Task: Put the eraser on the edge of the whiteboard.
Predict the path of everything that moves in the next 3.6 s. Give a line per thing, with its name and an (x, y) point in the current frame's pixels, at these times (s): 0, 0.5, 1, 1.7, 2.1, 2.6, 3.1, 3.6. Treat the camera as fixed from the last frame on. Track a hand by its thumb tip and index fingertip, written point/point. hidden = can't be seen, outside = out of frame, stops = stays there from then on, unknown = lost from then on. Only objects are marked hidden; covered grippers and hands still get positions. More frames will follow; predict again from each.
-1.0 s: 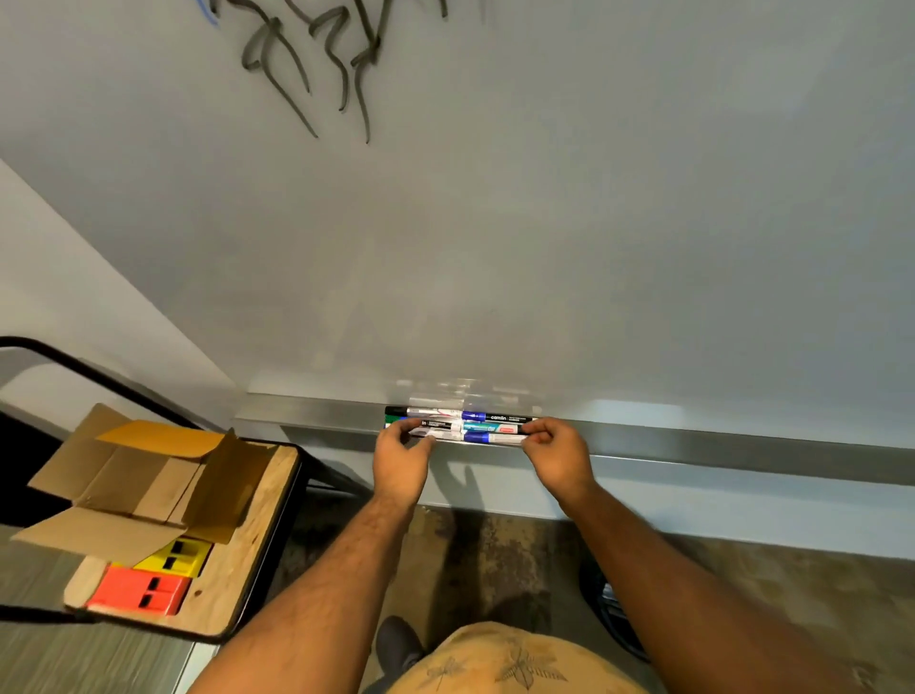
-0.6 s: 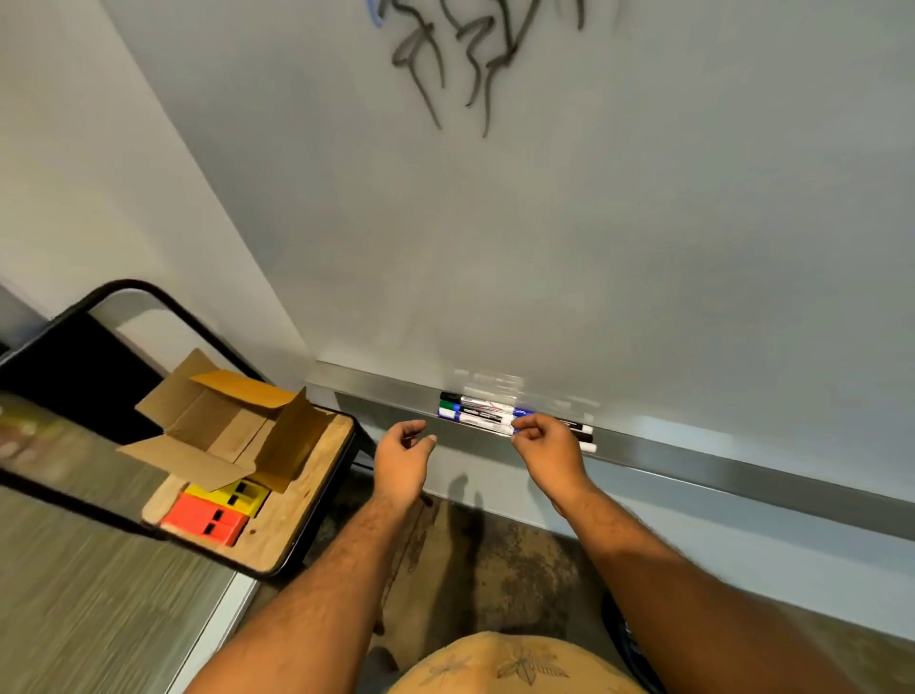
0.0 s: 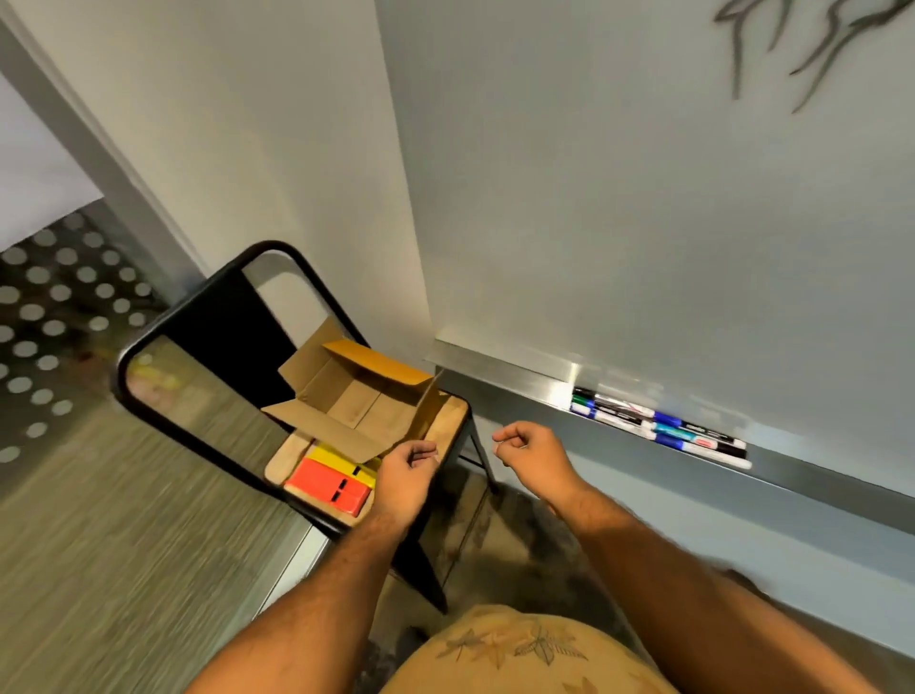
red whiteboard eraser: (329, 486) (329, 486) (331, 487) (288, 495) (397, 515) (532, 436) (531, 371) (521, 372)
yellow whiteboard eraser: (343, 464) (343, 464) (346, 461) (368, 492) (483, 499) (635, 460) (763, 452) (837, 483)
left hand: (435, 460)/(435, 452) (330, 491)/(332, 487) (330, 496)/(311, 477) (301, 506)/(281, 495) (410, 520)/(387, 513) (542, 445)/(520, 431) (543, 377)/(523, 367) (535, 377)/(513, 373)
right hand: (497, 452)/(495, 444) (394, 480)/(391, 478) (378, 510)/(366, 489) (385, 518)/(383, 507) (521, 512)/(525, 502) (694, 492)/(688, 460) (820, 498)/(823, 472) (885, 537)/(889, 505)

